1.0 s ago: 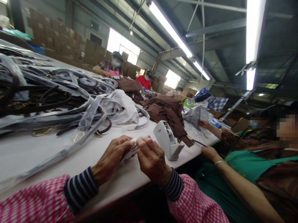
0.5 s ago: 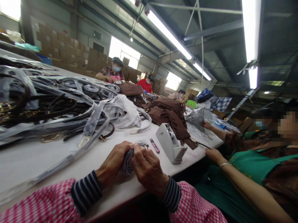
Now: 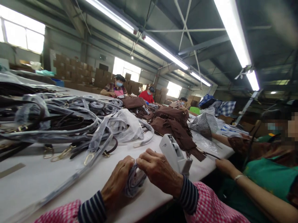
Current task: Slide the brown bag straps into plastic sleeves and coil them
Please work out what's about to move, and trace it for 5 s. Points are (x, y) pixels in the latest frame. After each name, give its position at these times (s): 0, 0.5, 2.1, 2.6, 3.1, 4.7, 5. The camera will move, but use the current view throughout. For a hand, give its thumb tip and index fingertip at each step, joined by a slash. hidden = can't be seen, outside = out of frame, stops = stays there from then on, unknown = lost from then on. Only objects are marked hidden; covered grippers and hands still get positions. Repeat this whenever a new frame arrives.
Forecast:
coiled brown strap in plastic sleeve: (135, 180) (137, 181) (121, 102) stops
sleeved brown strap with gold clasps: (149, 129) (149, 129) (153, 119) (121, 149) (148, 168) outside outside
right hand: (138, 166)/(138, 166) (140, 163)/(136, 165) (151, 114)/(152, 111) unknown

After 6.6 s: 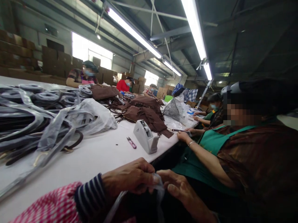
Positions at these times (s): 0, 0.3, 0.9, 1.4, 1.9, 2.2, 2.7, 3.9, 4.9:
sleeved brown strap with gold clasps: (157, 183) (155, 166) (147, 169) (145, 165) (145, 165) (137, 155) (142, 167) (140, 166) (133, 178)
left hand: (163, 177)/(149, 189) (145, 166)/(136, 178) (136, 169)/(128, 181) (143, 161)/(142, 176) (148, 167)/(152, 173) (147, 151)/(148, 154) (140, 191)/(144, 185) (147, 157)/(143, 177) (143, 194)/(128, 192)
right hand: (168, 185)/(159, 181) (167, 165)/(172, 168) (163, 171)/(161, 167) (160, 157)/(159, 153) (152, 154)/(148, 154) (136, 164)/(130, 171) (138, 182)/(137, 189) (144, 158)/(138, 162) unknown

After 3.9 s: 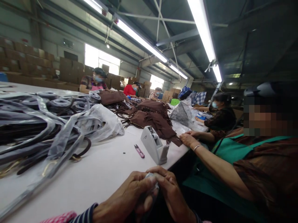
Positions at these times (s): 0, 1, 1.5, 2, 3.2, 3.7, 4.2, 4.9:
sleeved brown strap with gold clasps: (151, 183) (144, 198) (158, 172) (137, 198) (122, 175) (112, 177) (100, 162) (106, 154)
left hand: (160, 174)/(156, 198) (156, 222)/(139, 217) (156, 152)/(163, 180) (152, 210)/(135, 222) (135, 190)/(122, 196) (110, 152)/(103, 197) (97, 141)/(92, 174) (96, 140)/(109, 146)

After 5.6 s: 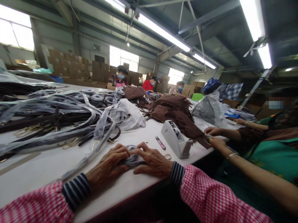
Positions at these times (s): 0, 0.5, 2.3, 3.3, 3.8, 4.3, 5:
sleeved brown strap with gold clasps: (132, 157) (131, 156) (127, 143) (141, 144) (142, 143) (147, 153) (145, 155)
paper band strip: (20, 163) (20, 163) (141, 142) (150, 153) (151, 151) (152, 161) (149, 157)
left hand: (132, 163)/(129, 165) (130, 165)/(132, 160) (133, 142)/(128, 149) (140, 139)/(141, 143) (143, 140)/(142, 146) (150, 159)/(147, 161) (145, 160)/(146, 158)
right hand: (133, 172)/(132, 153) (136, 162)/(135, 155) (136, 144)/(146, 149) (151, 156)/(152, 162) (153, 142)/(148, 142) (157, 161)/(152, 165) (150, 155)/(150, 156)

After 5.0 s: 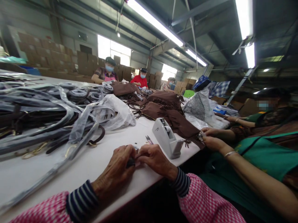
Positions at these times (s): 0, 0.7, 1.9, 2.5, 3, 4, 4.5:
sleeved brown strap with gold clasps: (132, 159) (132, 155) (132, 150) (131, 148) (129, 145) (135, 153) (137, 153)
paper band strip: (136, 162) (135, 157) (136, 151) (132, 148) (132, 148) (139, 157) (139, 158)
left hand: (132, 165)/(134, 162) (138, 164)/(137, 164) (134, 152)/(130, 155) unknown
right hand: (138, 159)/(137, 161) (136, 159)/(140, 161) (144, 158)/(135, 147) (139, 157)/(134, 139) (144, 145)/(138, 138) (186, 140)/(184, 141) (186, 142)/(184, 145)

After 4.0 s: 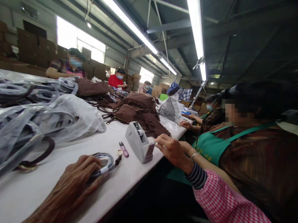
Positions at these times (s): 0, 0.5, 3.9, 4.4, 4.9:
piece of clear tape: hidden hidden hidden (146, 135) (153, 142)
right hand: (156, 143)/(154, 143) (156, 144)/(155, 148) (149, 140)/(147, 137) (149, 138)/(148, 133) (159, 138)/(161, 133)

